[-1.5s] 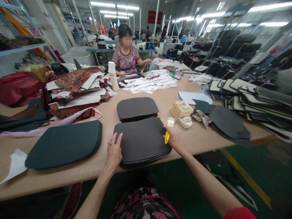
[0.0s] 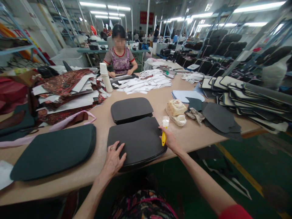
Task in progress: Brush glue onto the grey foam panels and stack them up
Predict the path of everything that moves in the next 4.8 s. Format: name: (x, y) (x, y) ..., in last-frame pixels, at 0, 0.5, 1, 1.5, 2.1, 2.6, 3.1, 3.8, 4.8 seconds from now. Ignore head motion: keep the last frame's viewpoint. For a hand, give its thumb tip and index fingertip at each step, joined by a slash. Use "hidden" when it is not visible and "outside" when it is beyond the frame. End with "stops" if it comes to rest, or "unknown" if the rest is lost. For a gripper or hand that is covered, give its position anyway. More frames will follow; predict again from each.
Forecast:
yellow-handled glue brush: (164, 133) (165, 132) (165, 132) (172, 135) (152, 136) (163, 137) (166, 133) (166, 129) (166, 130)
left hand: (123, 152)/(124, 145) (142, 160)/(144, 148) (144, 160)/(148, 152) (143, 161)/(148, 152) (140, 162)/(148, 153) (144, 135)/(147, 129) (150, 122)/(152, 120) (150, 120)/(151, 121) (149, 121)/(149, 115)
right hand: (161, 136)/(159, 128) (161, 137)/(159, 128) (161, 137)/(160, 128) (163, 135)/(164, 131) (149, 139)/(145, 135) (158, 138)/(156, 134) (161, 136)/(159, 132) (162, 133)/(161, 129) (160, 133)/(159, 128)

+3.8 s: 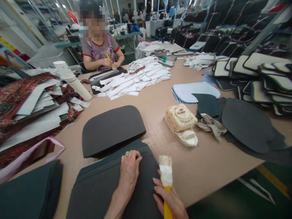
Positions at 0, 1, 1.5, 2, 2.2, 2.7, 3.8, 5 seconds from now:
yellow-handled glue brush: (167, 186) (166, 191) (139, 180) (144, 177) (144, 177) (144, 177) (144, 177) (138, 181)
left hand: (139, 157)/(140, 160) (137, 159)/(136, 148) (115, 207)/(113, 187) outside/(66, 198) outside/(63, 201) outside/(64, 213) outside/(66, 216) outside/(66, 216)
right hand: (158, 195)/(155, 190) (155, 195)/(151, 190) (131, 187)/(129, 177) (135, 181)/(136, 172) (136, 181)/(136, 172) (135, 182)/(138, 171) (135, 184)/(139, 172) (130, 186)/(133, 172)

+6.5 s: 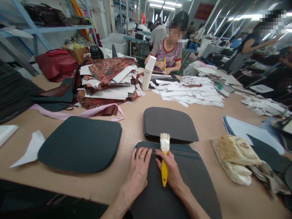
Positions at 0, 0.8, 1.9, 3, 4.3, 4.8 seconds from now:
yellow-handled glue brush: (165, 158) (192, 166) (191, 164) (185, 175) (212, 173) (222, 173)
dark green panel: (81, 142) (81, 142) (81, 142) (78, 145) (168, 150) (166, 155)
left hand: (142, 175)/(151, 150) (143, 175)/(150, 152) (146, 184)/(145, 166) (99, 156)/(101, 159) unknown
right hand: (159, 160)/(156, 155) (185, 167)/(181, 158) (183, 166)/(182, 159) (177, 174)/(175, 169) (201, 186)/(196, 161) unknown

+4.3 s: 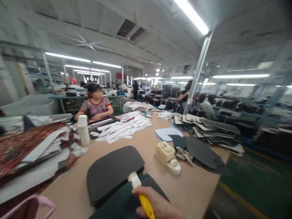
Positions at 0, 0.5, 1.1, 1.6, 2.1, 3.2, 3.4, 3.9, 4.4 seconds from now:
yellow-handled glue brush: (142, 196) (156, 187) (167, 180) (169, 187) (154, 157) (97, 169) (94, 168) (101, 152) (129, 141)
dark green panel: (125, 204) (131, 212) outside outside (138, 210) stops

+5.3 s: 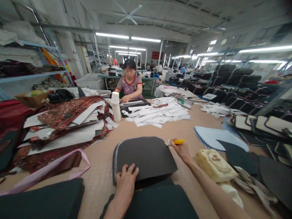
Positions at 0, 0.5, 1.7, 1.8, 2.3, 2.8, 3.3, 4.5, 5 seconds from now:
yellow-handled glue brush: (175, 142) (190, 174) (139, 180) (154, 176) (203, 164) (180, 147) (135, 133) (157, 132) (162, 132)
left hand: (130, 178)/(138, 170) (131, 180)/(139, 170) (113, 176)/(121, 161) (113, 175)/(120, 160) (139, 184)/(141, 164) (134, 179)/(141, 173) (137, 178)/(142, 170) stops
right hand: (171, 141)/(170, 142) (184, 171)/(182, 170) (131, 180)/(133, 183) (147, 176)/(149, 178) (195, 162)/(197, 167) (175, 145)/(173, 144) (131, 135)/(131, 133) (154, 133)/(153, 132) (158, 133)/(158, 133)

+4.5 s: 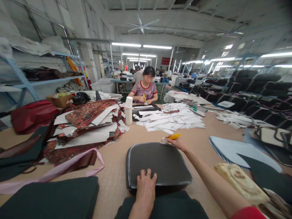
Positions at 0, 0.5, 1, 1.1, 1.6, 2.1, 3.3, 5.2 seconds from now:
yellow-handled glue brush: (171, 138) (176, 139) (192, 149) (205, 152) (226, 157) outside outside outside
grey foam panel: (157, 164) (157, 164) (157, 164) (157, 164) (165, 148) (201, 165) outside outside
left hand: (150, 182)/(156, 175) (150, 182)/(156, 175) (150, 182)/(157, 175) (149, 180)/(156, 174) (130, 160)/(140, 160) (114, 205)/(86, 166) outside outside
right hand: (168, 139)/(167, 138) (172, 139)/(171, 139) (188, 148)/(186, 148) (198, 150)/(195, 149) (205, 163)/(213, 145) outside outside outside

